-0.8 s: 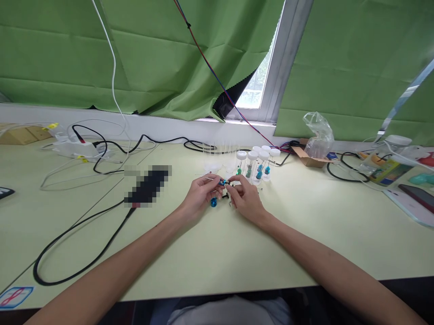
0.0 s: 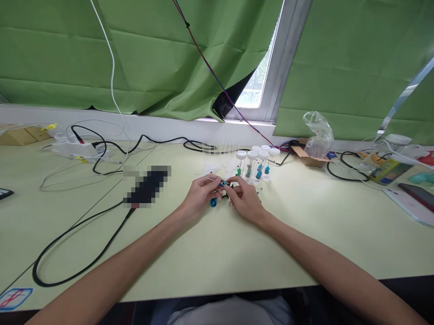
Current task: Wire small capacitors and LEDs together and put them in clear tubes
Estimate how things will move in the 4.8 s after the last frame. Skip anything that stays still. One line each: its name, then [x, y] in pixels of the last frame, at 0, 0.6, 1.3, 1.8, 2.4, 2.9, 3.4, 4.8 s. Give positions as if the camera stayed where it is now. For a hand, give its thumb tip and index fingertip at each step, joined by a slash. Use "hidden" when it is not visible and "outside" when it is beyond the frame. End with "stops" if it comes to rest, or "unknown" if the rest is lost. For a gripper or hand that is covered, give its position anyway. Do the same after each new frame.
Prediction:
right hand: [226, 187]/[226, 185] [229, 183]/[231, 197] [225, 187]/[226, 189] [229, 183]/[229, 194] [227, 185]/[228, 194] [225, 189]/[226, 185] [229, 183]/[231, 198] [228, 186]/[231, 200]

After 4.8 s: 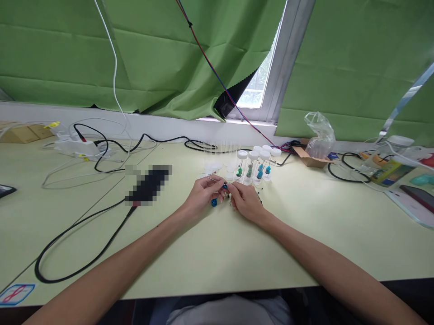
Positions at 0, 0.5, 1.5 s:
right hand: [229, 185]/[231, 199] [225, 188]/[227, 186] [228, 186]/[228, 185]

